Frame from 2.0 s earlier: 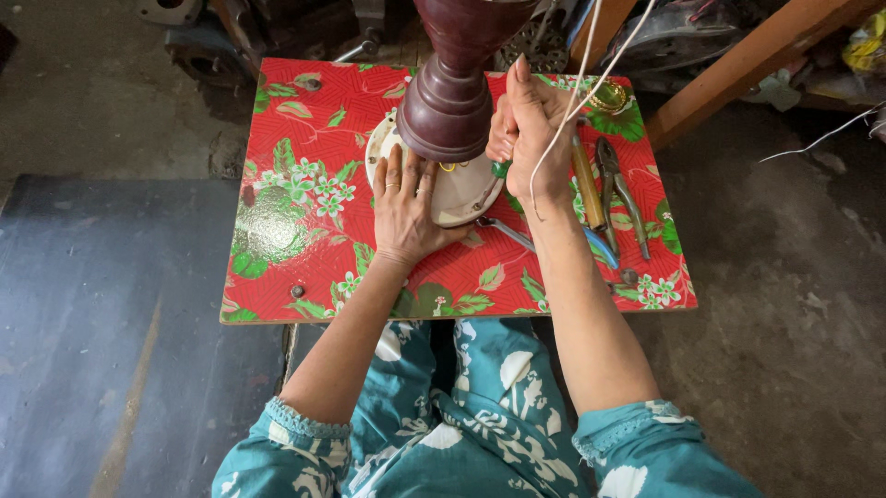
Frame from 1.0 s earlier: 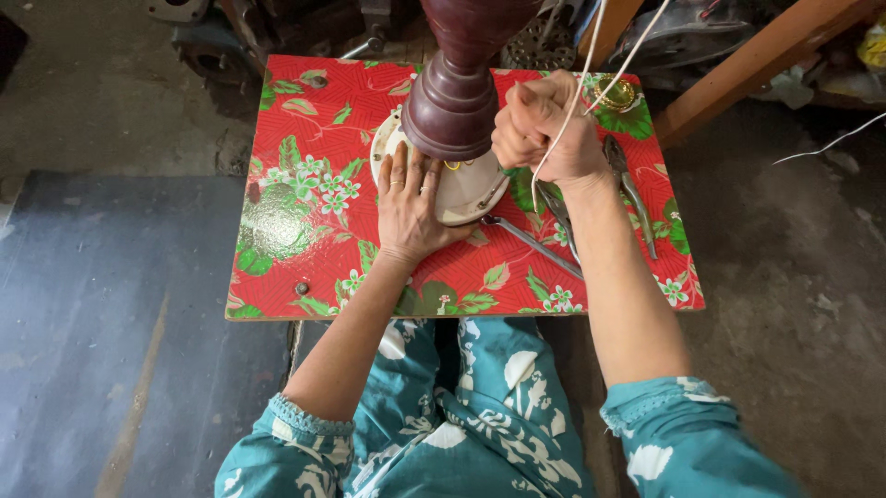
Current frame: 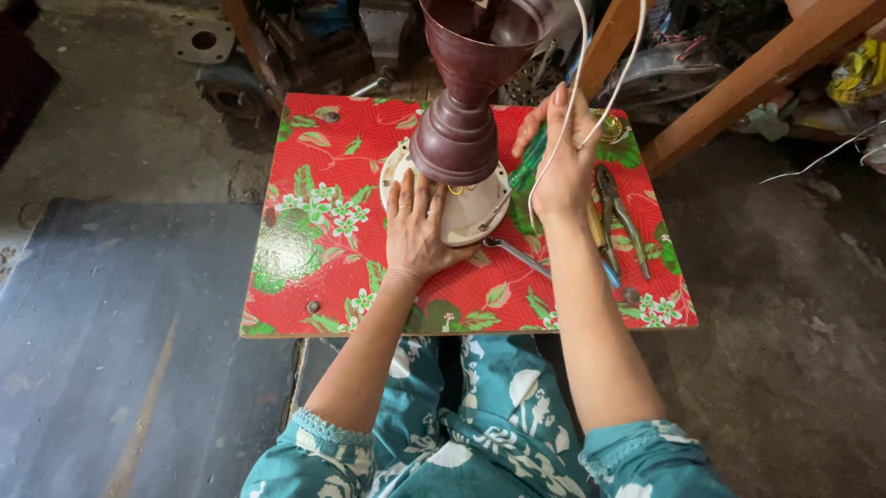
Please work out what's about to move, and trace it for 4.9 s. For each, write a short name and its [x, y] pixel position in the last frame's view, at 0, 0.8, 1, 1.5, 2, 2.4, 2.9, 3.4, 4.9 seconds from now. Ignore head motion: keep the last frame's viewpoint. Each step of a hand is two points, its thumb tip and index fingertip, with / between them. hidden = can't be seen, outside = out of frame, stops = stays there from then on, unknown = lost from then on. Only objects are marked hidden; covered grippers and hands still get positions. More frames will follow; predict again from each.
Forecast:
green-handled screwdriver: [521, 178] [508, 185] [509, 186] [503, 194] [505, 185] [512, 183] [516, 186] [505, 187] [517, 185]
right hand: [565, 97]/[542, 121] [545, 97]/[531, 144] [542, 97]/[536, 149] [513, 125]/[527, 166] [525, 114]/[510, 141] [532, 108]/[523, 144] [560, 103]/[541, 139] [526, 99]/[519, 148] [582, 108]/[551, 134]

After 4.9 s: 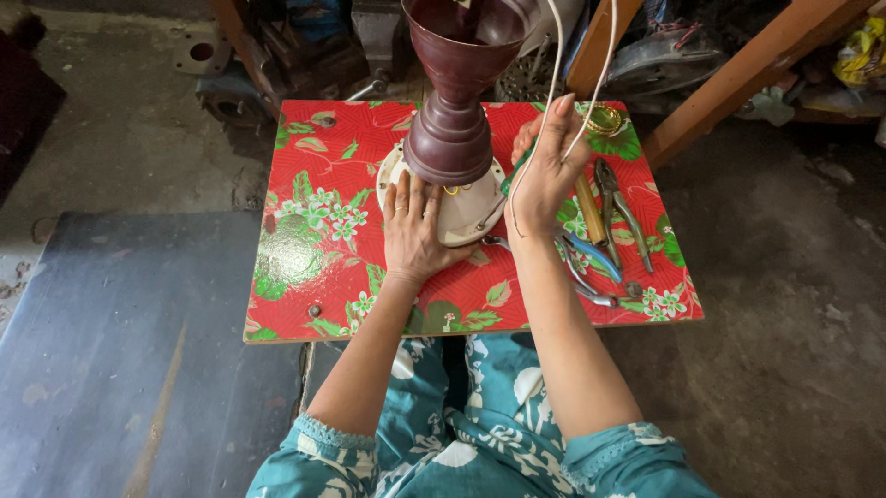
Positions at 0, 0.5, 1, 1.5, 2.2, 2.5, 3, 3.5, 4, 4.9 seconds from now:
green-handled screwdriver: [509, 184] [500, 184] [492, 186] [509, 176] [502, 184] [499, 186] [503, 183] [506, 178] [506, 176] [493, 192]
right hand: [571, 103]/[542, 131] [547, 96]/[524, 153] [502, 94]/[487, 138] [532, 85]/[520, 111] [509, 105]/[520, 136] [497, 117]/[509, 139] [539, 101]/[516, 140] [542, 87]/[522, 126] [560, 90]/[523, 127] [511, 104]/[512, 128]

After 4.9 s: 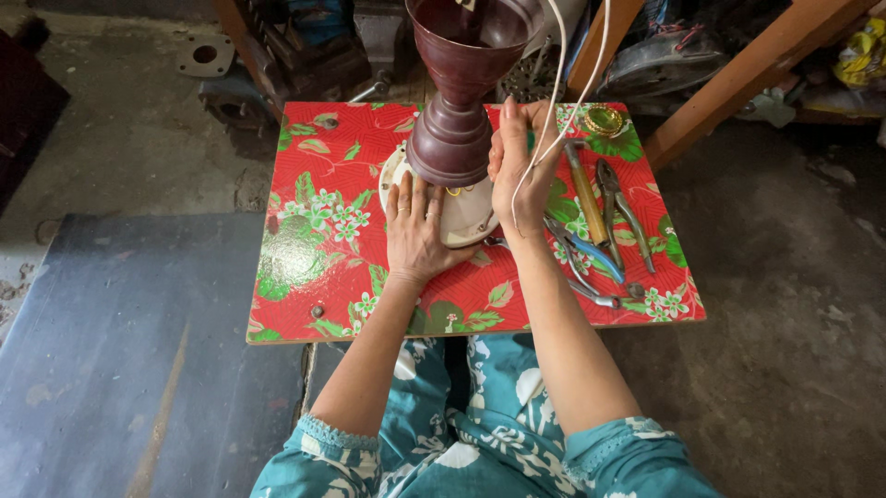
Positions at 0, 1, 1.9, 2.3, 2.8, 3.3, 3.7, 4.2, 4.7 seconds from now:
green-handled screwdriver: [494, 194] [501, 164] [499, 170] [495, 175] [494, 176] [498, 175] [500, 175] [492, 180] [490, 180]
right hand: [512, 106]/[513, 129] [532, 112]/[510, 121] [506, 121]/[511, 129] [503, 113]/[495, 125] [486, 119]/[492, 108] [495, 117]/[498, 102] [508, 118]/[499, 102] [468, 143]/[484, 120] [471, 141]/[489, 108]

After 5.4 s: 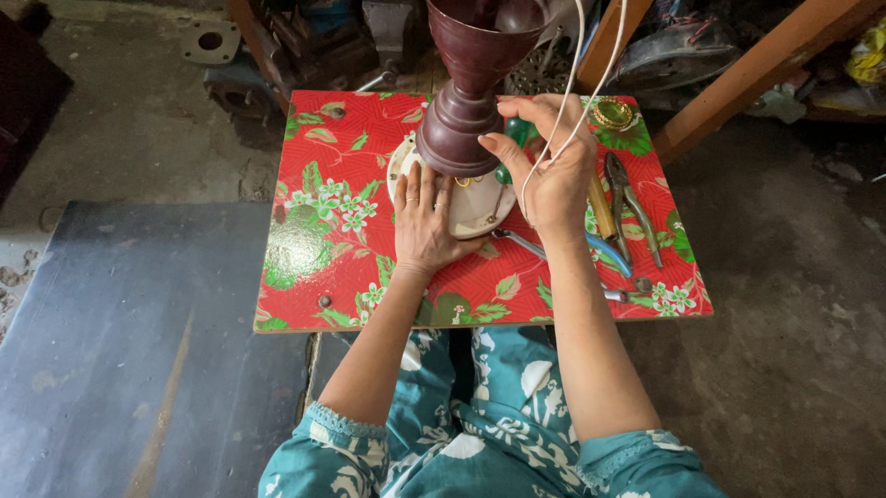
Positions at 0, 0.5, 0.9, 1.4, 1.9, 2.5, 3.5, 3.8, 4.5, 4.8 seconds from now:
green-handled screwdriver: [504, 170] [507, 168] [511, 170] [512, 167] [512, 170] [493, 153] [522, 165] stops
left hand: [486, 241]/[445, 169] [486, 240]/[444, 169] [486, 239]/[445, 168] [485, 241]/[445, 169] [486, 241]/[445, 169] [487, 235]/[447, 168] [495, 222]/[480, 202] [495, 222]/[487, 209] stops
right hand: [479, 136]/[502, 107] [504, 127]/[509, 99] [496, 129]/[518, 108] [518, 128]/[520, 97] [499, 133]/[517, 106] [481, 142]/[477, 111] [527, 129]/[535, 95] [523, 131]/[533, 101] stops

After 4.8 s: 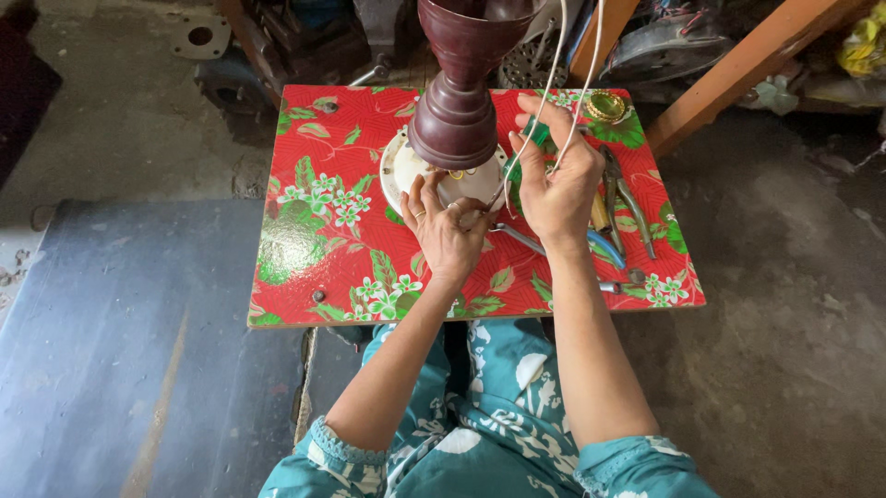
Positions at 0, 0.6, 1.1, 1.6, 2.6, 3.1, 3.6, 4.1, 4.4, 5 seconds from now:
right hand: [522, 129]/[524, 101] [511, 134]/[515, 103] [503, 126]/[516, 118] [503, 131]/[521, 107] [509, 145]/[516, 121] [515, 130]/[533, 119] [506, 129]/[535, 113] [501, 161]/[503, 127] [492, 136]/[542, 116] [494, 160]/[520, 125]

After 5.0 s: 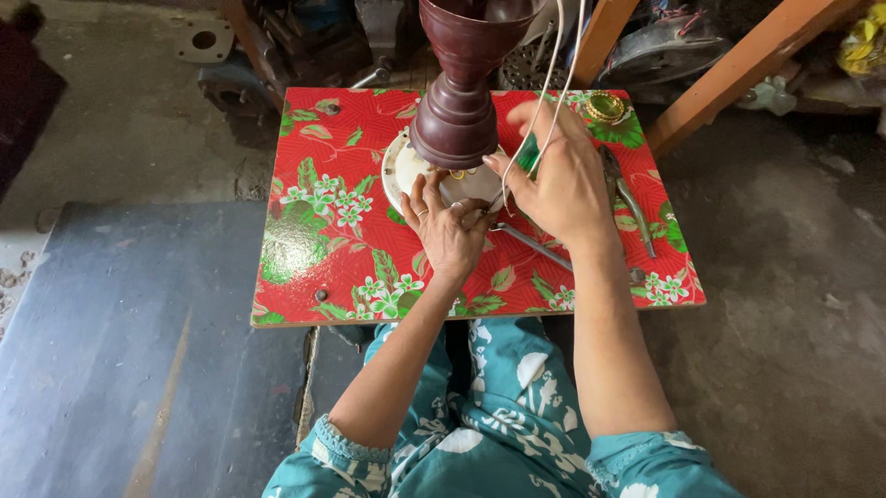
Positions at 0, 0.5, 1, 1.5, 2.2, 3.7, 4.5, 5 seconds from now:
green-handled screwdriver: [523, 160] [521, 163] [524, 161] [520, 169] [522, 166] [525, 163] [534, 159] [551, 174]
right hand: [495, 160]/[520, 125] [517, 171]/[519, 135] [512, 167]/[512, 144] [494, 146]/[548, 123] [498, 152]/[540, 122] [507, 157]/[544, 131] [545, 155]/[563, 114] [561, 180]/[587, 177]

